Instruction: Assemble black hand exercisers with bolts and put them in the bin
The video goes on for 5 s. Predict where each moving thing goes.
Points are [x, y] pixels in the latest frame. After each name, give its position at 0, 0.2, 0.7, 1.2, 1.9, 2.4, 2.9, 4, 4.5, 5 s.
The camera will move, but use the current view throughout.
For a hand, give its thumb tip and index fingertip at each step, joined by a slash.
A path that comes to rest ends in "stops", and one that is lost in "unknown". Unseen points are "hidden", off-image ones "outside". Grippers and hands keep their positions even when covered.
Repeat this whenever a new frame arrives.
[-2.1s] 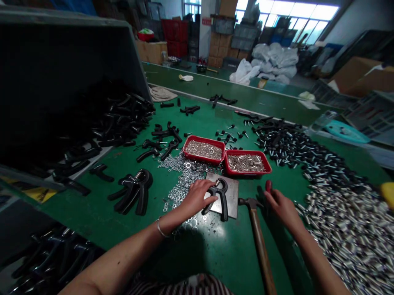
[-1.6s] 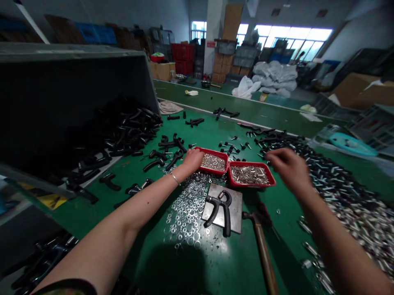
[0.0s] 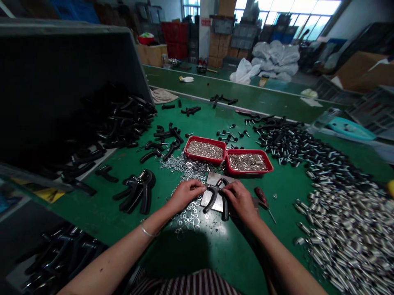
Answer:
wooden-handled claw hammer: [260, 235] [260, 235] [260, 235] [262, 235] [267, 246] [263, 214] [251, 210] [255, 225] [262, 211] [256, 196]
left hand: [205, 188]/[205, 190] [203, 194]/[203, 191] [215, 189]/[214, 190] [219, 190]/[219, 188] [222, 190]/[219, 189] [211, 163]/[213, 162] [199, 147]/[200, 147] [227, 178]/[225, 178] [226, 181]/[225, 177] [221, 192]/[222, 189]
right hand: [224, 189]/[225, 192] [222, 190]/[221, 191] [222, 192]/[219, 192] [255, 228]/[254, 214] [263, 240]/[253, 240] [263, 222]/[263, 228] [248, 209]/[250, 217] [254, 213]/[248, 218] [257, 209]/[256, 218] [250, 192]/[251, 201]

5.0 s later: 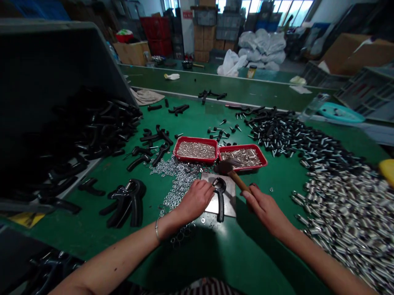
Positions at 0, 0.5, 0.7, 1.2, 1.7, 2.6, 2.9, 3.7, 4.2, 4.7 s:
black hand exerciser: [217, 195] [213, 197] [181, 198] [133, 199] [125, 203] stops
wooden-handled claw hammer: [249, 194] [232, 217] [244, 220] [249, 242] [258, 241] stops
steel coil spring: hidden hidden hidden hidden [296, 198] [221, 206] [222, 206] [221, 205] [229, 206] [232, 206]
black plastic exerciser handle: [139, 161] [139, 161] [139, 161] [139, 161] [139, 161] [139, 161] [139, 161] [139, 161] [139, 159] [199, 199]
left hand: [214, 194]/[215, 190] [207, 204]/[203, 201] [167, 208]/[166, 203] [120, 182]/[120, 179] [163, 173]/[160, 172] [217, 205]/[216, 201] [217, 206]/[217, 203] [214, 221]/[221, 218] [141, 161]/[136, 161] [200, 207]/[203, 196]
right hand: [242, 191]/[245, 200] [242, 213]/[243, 221] [248, 222]/[251, 210] [250, 229]/[248, 216] [296, 200]/[295, 199] [224, 204]/[226, 209] [227, 208]/[228, 207] [221, 206]/[219, 201] [229, 206]/[230, 202] [229, 207]/[231, 203]

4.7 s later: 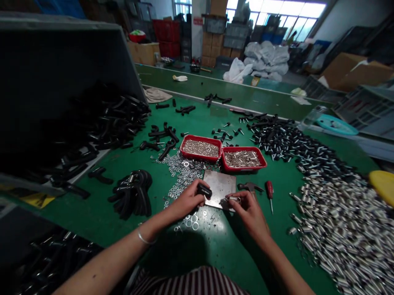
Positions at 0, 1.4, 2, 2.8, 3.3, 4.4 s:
steel coil spring: [235, 199] [213, 176] [213, 181] [218, 180] [215, 174] [217, 177]
black plastic exerciser handle: [204, 191] [212, 182] [214, 195] [222, 199] [221, 195] [220, 188]
bolt with black knob: hidden hidden hidden hidden [262, 176] [227, 190]
left hand: [205, 198]/[208, 188] [219, 179]/[220, 181] [220, 186]/[217, 188] [227, 182]/[226, 188] [223, 174]/[221, 180] [226, 181]/[224, 183]
right hand: [232, 199]/[234, 197] [249, 185]/[248, 183] [223, 197]/[222, 197] [263, 160]/[261, 156] [268, 174]/[266, 170] [230, 192]/[231, 195]

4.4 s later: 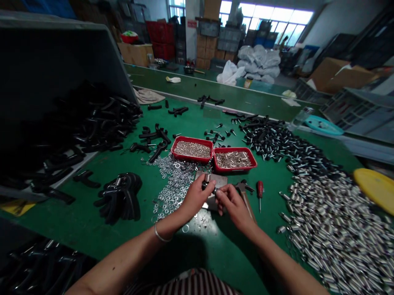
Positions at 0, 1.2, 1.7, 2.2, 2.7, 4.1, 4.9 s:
wooden-handled claw hammer: [253, 220] [253, 220] [253, 220] [257, 221] [252, 220] [249, 204] [251, 210]
steel coil spring: [207, 178] [209, 190] [209, 189] [220, 187] [220, 187] [218, 187] [234, 198]
black plastic exerciser handle: [209, 188] [210, 205] [211, 203] [212, 188] [212, 188] [211, 189] [216, 204]
left hand: [215, 182]/[214, 183] [211, 188]/[212, 190] [211, 187]/[213, 187] [226, 163]/[227, 165] [229, 162]/[226, 162] [218, 197]/[215, 172] [202, 187]/[199, 171]
right hand: [219, 192]/[221, 195] [213, 195]/[207, 207] [215, 199]/[215, 205] [249, 216]/[243, 213] [247, 214]/[247, 202] [248, 205]/[245, 216] [228, 199]/[228, 194]

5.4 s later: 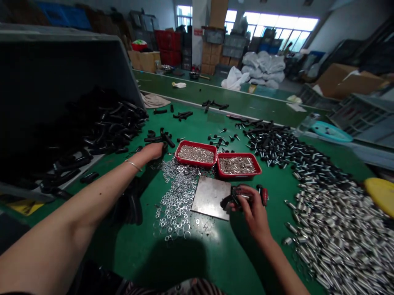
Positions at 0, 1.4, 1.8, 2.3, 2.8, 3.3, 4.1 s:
steel coil spring: [244, 197] [219, 201] [221, 206] [217, 193] stops
black plastic exerciser handle: [230, 199] [215, 230] [212, 237] [207, 204] stops
curved black plastic exerciser handle: hidden [210, 206] [214, 212] [216, 199] stops
right hand: [240, 195]/[240, 189] [216, 204]/[214, 209] [215, 206]/[211, 202] [235, 167]/[237, 168] [233, 163]/[231, 164] [235, 185]/[233, 185] [226, 189]/[226, 191]

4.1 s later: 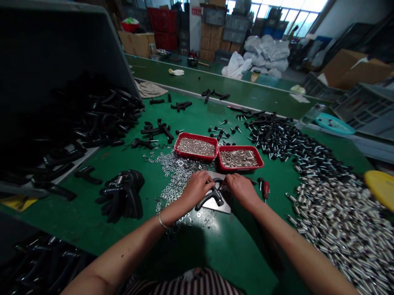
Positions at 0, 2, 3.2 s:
red-handled screwdriver: [266, 193] [265, 191] [231, 183]
steel coil spring: [220, 188] [212, 178] [214, 178]
left hand: [213, 183]/[211, 185] [206, 189]/[207, 180] [210, 194]/[210, 183]
right hand: [228, 183]/[227, 185] [263, 193]/[268, 195] [224, 182]/[226, 180]

